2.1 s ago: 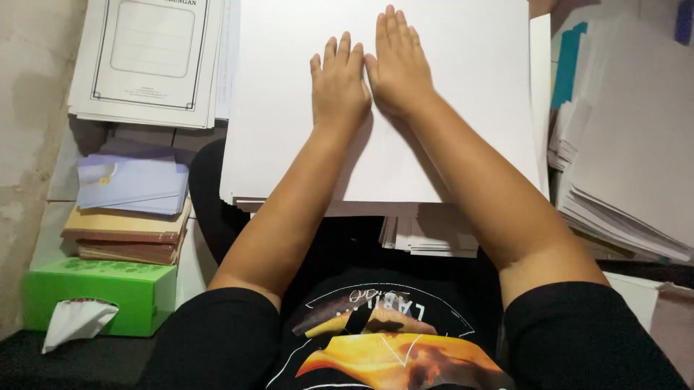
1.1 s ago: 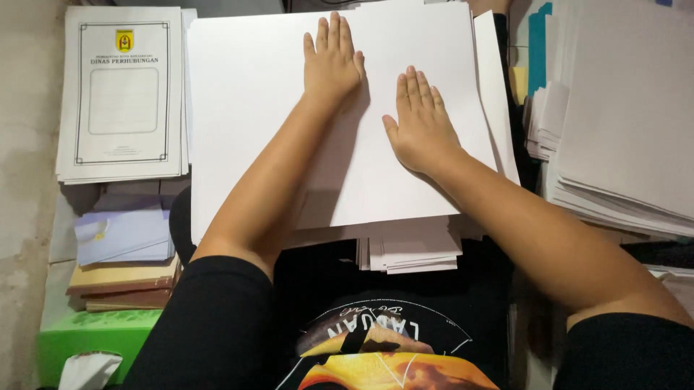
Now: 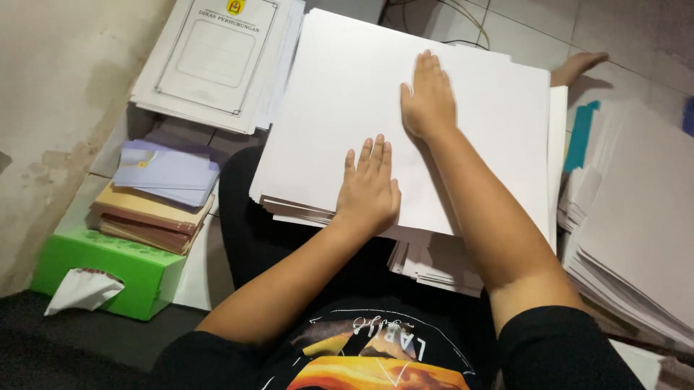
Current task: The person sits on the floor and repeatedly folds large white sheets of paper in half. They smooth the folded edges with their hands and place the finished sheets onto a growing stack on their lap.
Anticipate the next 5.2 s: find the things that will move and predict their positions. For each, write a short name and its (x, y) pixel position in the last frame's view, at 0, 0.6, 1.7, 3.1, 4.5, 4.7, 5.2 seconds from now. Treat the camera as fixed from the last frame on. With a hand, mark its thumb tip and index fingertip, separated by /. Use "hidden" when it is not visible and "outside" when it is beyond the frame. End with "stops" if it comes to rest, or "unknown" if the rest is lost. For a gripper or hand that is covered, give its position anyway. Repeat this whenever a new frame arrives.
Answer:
white printed folder sheet: (214, 52) (214, 52) (393, 89) (415, 135) (413, 136) stops
left hand: (394, 183)/(385, 144) (256, 89)/(263, 79) (467, 218)/(471, 201) (421, 166)/(428, 128) (270, 68)/(283, 76) (361, 114)/(342, 78) (388, 141)/(379, 105)
right hand: (405, 85)/(422, 55) (306, 117)/(304, 79) (460, 109)/(461, 72) (536, 179)/(554, 158) (399, 185)/(411, 157) (396, 189)/(409, 157) (426, 92)/(436, 62)

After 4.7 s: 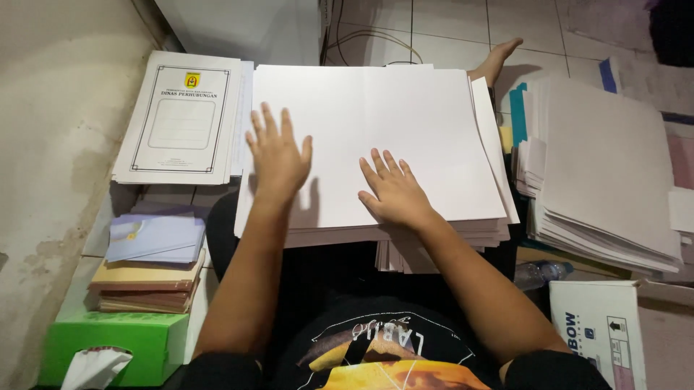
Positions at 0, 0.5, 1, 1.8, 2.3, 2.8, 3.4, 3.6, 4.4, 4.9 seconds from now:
left hand: (308, 136)/(286, 112) (341, 155)/(325, 127) (340, 150)/(325, 124) (334, 150)/(325, 126) (385, 180)/(389, 155) unknown
right hand: (357, 193)/(362, 163) (362, 107)/(365, 81) (361, 159)/(361, 127) (351, 149)/(356, 121) (420, 171)/(446, 148) (419, 170)/(442, 143) (372, 164)/(378, 135) (361, 104)/(367, 83) (441, 141)/(459, 121) (439, 141)/(459, 120)

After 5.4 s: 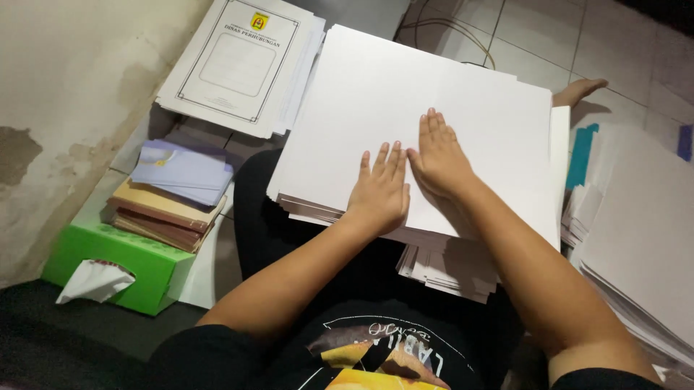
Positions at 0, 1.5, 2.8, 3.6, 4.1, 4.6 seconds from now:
white printed folder sheet: (237, 61) (242, 66) (436, 139) (435, 142) (439, 141) (428, 133)
left hand: (404, 185)/(403, 155) (249, 109)/(250, 120) (429, 150)/(436, 127) (434, 175)/(436, 131) (428, 170)/(430, 130) (417, 148)/(432, 128)
right hand: (407, 148)/(424, 119) (404, 101)/(423, 75) (540, 194)/(565, 166) (531, 198)/(560, 169) (611, 145)/(560, 128) (445, 152)/(435, 146)

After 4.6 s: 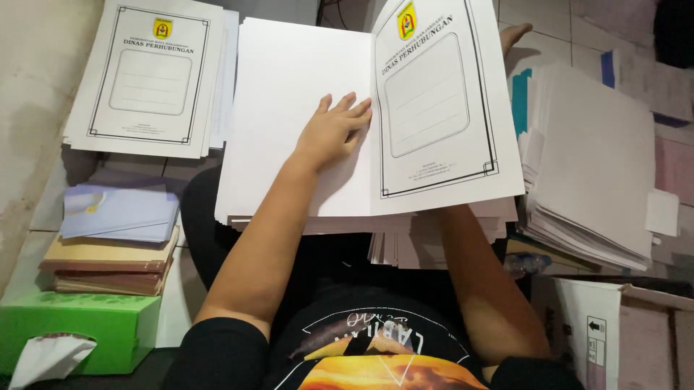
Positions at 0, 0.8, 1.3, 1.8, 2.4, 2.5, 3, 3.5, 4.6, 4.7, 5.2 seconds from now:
white printed folder sheet: (371, 121) (374, 134) (362, 126) (364, 131) (362, 128) (367, 133) (366, 133) (367, 131) (366, 129) (363, 130) (359, 133)
left hand: (365, 137)/(375, 113) (245, 108)/(220, 96) (348, 121)/(352, 97) (344, 121)/(350, 100) (343, 124)/(348, 102) (342, 122)/(348, 101) (344, 125)/(344, 106) (373, 137)/(375, 108) (351, 112)/(350, 88) (348, 113)/(346, 88) (341, 111)/(335, 83)
right hand: (390, 141)/(380, 134) (356, 187)/(371, 149) (359, 167)/(368, 133) (360, 84)/(366, 59) (360, 120)/(365, 93) (360, 97)/(364, 71) (404, 98)/(415, 71) (446, 135)/(468, 113) (361, 141)/(374, 110) (355, 114)/(364, 84) (417, 76)/(436, 54)

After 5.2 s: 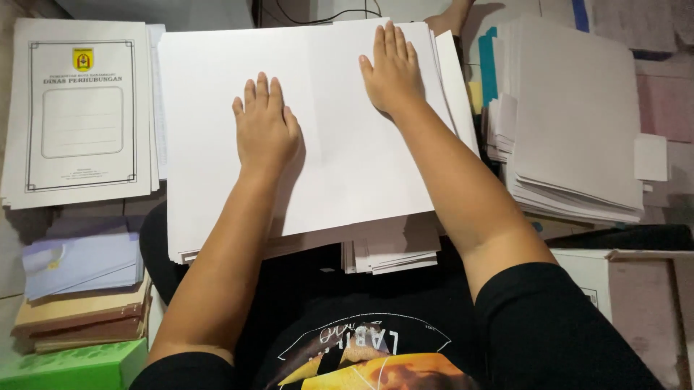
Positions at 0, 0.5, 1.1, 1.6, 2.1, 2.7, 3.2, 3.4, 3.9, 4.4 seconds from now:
left hand: (285, 111)/(274, 81) (326, 139)/(319, 104) (325, 86)/(315, 59) (304, 126)/(304, 96) (303, 122)/(299, 90) (321, 131)/(315, 101) (337, 153)/(329, 120) (331, 72)/(319, 42) (308, 94)/(289, 66) (298, 108)/(286, 77)
right hand: (362, 58)/(380, 29) (395, 82)/(417, 51) (399, 80)/(419, 55) (354, 172)/(362, 130) (298, 60)/(296, 27) (386, 137)/(418, 107) (389, 137)/(418, 103) (389, 135)/(417, 98) (389, 139)/(417, 101) (318, 115)/(314, 77)

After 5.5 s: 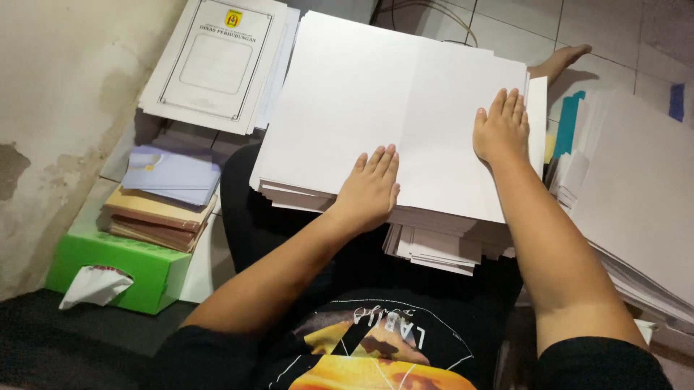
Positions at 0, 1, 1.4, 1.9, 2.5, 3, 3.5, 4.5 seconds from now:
white printed folder sheet: (216, 62) (216, 62) (216, 62) (216, 62) (219, 62) (372, 56) (411, 117) (402, 118)
left hand: (398, 181)/(399, 154) (400, 129)/(400, 104) (366, 153)/(364, 125) (266, 105)/(267, 102) (221, 117)/(220, 127) (414, 157)/(420, 148) (406, 132)/(408, 108) (410, 154)/(412, 110)
right hand: (483, 109)/(505, 93) (471, 107)/(497, 92) (375, 122)/(390, 95) (325, 101)/(338, 70) (323, 101)/(337, 67) (416, 85)/(421, 46) (523, 164)/(539, 132) (518, 158)/(537, 129)

